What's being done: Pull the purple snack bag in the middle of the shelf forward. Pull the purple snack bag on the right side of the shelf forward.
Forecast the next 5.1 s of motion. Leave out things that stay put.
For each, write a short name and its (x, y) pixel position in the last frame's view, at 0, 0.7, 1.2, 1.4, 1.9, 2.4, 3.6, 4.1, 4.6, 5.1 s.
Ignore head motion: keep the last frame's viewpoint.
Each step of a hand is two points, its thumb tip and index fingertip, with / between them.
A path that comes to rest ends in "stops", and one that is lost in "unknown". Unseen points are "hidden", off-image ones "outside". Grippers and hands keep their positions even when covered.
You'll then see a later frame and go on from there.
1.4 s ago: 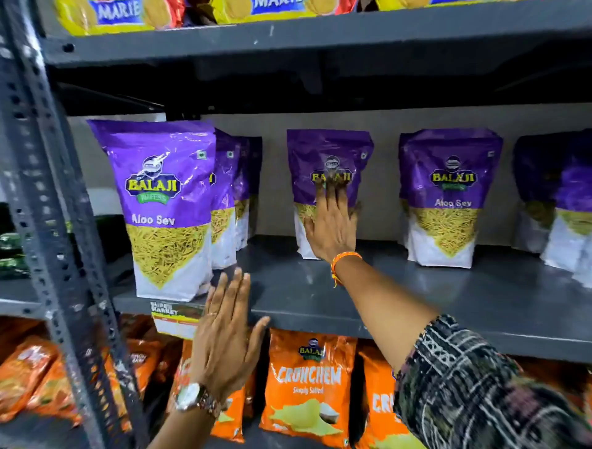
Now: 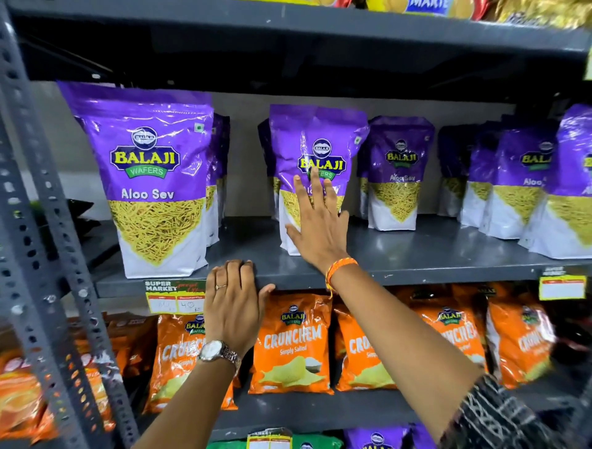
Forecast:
purple Balaji Aloo Sev bag: (316, 176) (325, 186) (321, 183) (316, 180) stops
purple Balaji Aloo Sev bag: (397, 173) (397, 173) (397, 173) (397, 173) (397, 173) (397, 173) (401, 171) (410, 173) (448, 178) (468, 181)
left hand: (265, 279)/(241, 271) (273, 286)/(242, 271) (284, 288)/(254, 271) (282, 289)/(254, 269) (281, 288)/(252, 267) (281, 287)/(257, 268) (389, 271)/(369, 257) (391, 272)/(369, 260) (391, 275)/(372, 263) (391, 276)/(372, 264)
right hand: (290, 227)/(300, 177) (292, 244)/(309, 191) (290, 242)/(308, 194) (285, 237)/(303, 190) (283, 237)/(302, 193) (323, 212)/(332, 177) (373, 204)/(393, 171) (387, 207)/(402, 172) (416, 216)/(437, 175) (433, 225)/(456, 179)

